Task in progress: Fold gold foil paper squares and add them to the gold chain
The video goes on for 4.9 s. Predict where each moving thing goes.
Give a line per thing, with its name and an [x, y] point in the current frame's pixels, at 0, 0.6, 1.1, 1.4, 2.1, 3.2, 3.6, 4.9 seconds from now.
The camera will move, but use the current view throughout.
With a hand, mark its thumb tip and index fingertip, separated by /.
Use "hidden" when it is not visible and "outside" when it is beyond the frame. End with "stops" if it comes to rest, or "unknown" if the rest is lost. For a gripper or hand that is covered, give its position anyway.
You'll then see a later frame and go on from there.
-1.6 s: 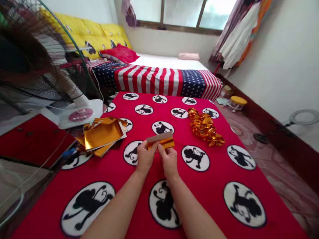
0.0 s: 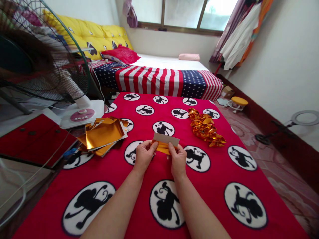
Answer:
folded gold foil paper: [165, 143] [158, 146] [155, 147] stops
left hand: [158, 143]/[157, 148] [150, 140]/[149, 141] [146, 142]/[149, 139] [148, 156]/[157, 153] [153, 154]/[155, 154] [156, 156]/[157, 156] [156, 153]/[156, 155] [154, 152]/[153, 155]
right hand: [170, 143]/[168, 144] [173, 147]/[172, 142] [164, 155]/[157, 155] [166, 156]/[158, 155] [163, 155]/[157, 155] [163, 155]/[161, 155] stops

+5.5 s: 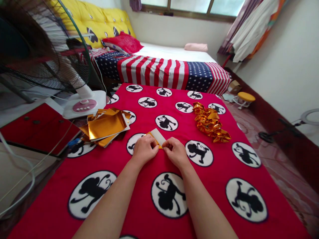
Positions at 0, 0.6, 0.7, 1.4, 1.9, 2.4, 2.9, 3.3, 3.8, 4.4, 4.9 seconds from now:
folded gold foil paper: [157, 138] [157, 138] [157, 138] [157, 138] [156, 138] [156, 137] [157, 136] [157, 135] [157, 135] [162, 135] [163, 135]
left hand: [157, 145]/[154, 148] [157, 145]/[154, 148] [157, 145]/[154, 148] [156, 145]/[154, 147] [154, 144]/[156, 145] [154, 144]/[156, 144] [156, 145]/[156, 145] [156, 143]/[158, 143] [159, 143]/[160, 144] stops
right hand: [166, 148]/[163, 148] [166, 148]/[163, 148] [166, 148]/[163, 148] [162, 147]/[163, 148] [162, 147]/[159, 146] [163, 146]/[163, 146] [162, 147]/[160, 147] [170, 144]/[164, 138] [171, 144]/[165, 140] [167, 143]/[164, 143] [165, 142]/[163, 143]

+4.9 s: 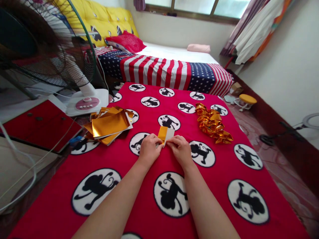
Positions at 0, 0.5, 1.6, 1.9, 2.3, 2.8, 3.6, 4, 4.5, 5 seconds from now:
folded gold foil paper: [166, 135] [166, 135] [165, 135] [165, 135] [165, 135] [165, 135] [165, 135] [165, 135] [165, 134] [169, 143]
right hand: [168, 142]/[166, 143] [168, 141]/[167, 141] [169, 139]/[169, 140] [172, 140]/[170, 140] [171, 140]/[171, 139] [165, 140]/[170, 138] [165, 141]/[170, 138] [167, 139]/[170, 138] [169, 128]/[169, 126] [173, 136]/[171, 136]

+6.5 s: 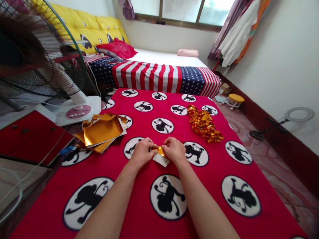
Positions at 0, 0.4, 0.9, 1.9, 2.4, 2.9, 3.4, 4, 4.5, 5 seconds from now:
folded gold foil paper: [161, 156] [161, 151] [161, 151] [163, 152] [162, 150] stops
left hand: [156, 150]/[159, 148] [155, 146]/[157, 146] [157, 148]/[161, 147] [159, 156]/[164, 154] [159, 159]/[161, 158] [159, 161]/[159, 162] [160, 158]/[157, 161] [159, 158]/[156, 161] [161, 159]/[162, 157] [160, 159]/[161, 157]
right hand: [164, 145]/[164, 146] [170, 149]/[166, 148] [172, 152]/[166, 149] [166, 159]/[163, 160] [165, 158]/[163, 159] [164, 157]/[164, 156] [165, 156]/[164, 157] [165, 156]/[165, 157] [165, 156]/[164, 156] [168, 156]/[163, 158]

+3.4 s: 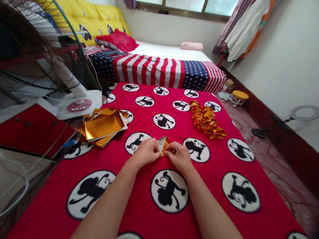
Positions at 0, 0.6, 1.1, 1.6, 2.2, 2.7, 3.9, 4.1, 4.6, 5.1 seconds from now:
left hand: [161, 153]/[158, 156] [160, 153]/[158, 156] [162, 154]/[163, 152] [161, 154]/[163, 152] [155, 152]/[163, 153] [151, 144]/[159, 146] [162, 153]/[165, 154] [163, 153]/[164, 155] [161, 149]/[162, 149] [160, 148]/[160, 149]

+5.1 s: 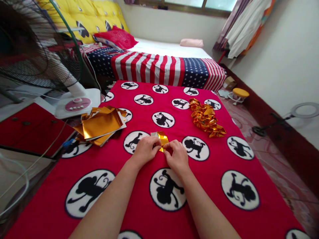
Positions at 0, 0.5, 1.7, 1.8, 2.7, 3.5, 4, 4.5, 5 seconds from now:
left hand: [159, 147]/[159, 148] [158, 146]/[161, 147] [156, 143]/[159, 144] [153, 140]/[156, 140] [153, 142]/[154, 144] [155, 142]/[158, 140] [156, 142]/[160, 142] [157, 142]/[159, 143] [163, 140]/[158, 142]
right hand: [166, 150]/[165, 148] [166, 150]/[164, 149] [163, 150]/[164, 149] [164, 150]/[164, 149] [170, 147]/[165, 148] [170, 144]/[164, 144] [171, 141]/[165, 141] [167, 142]/[165, 142] [168, 141]/[166, 141]

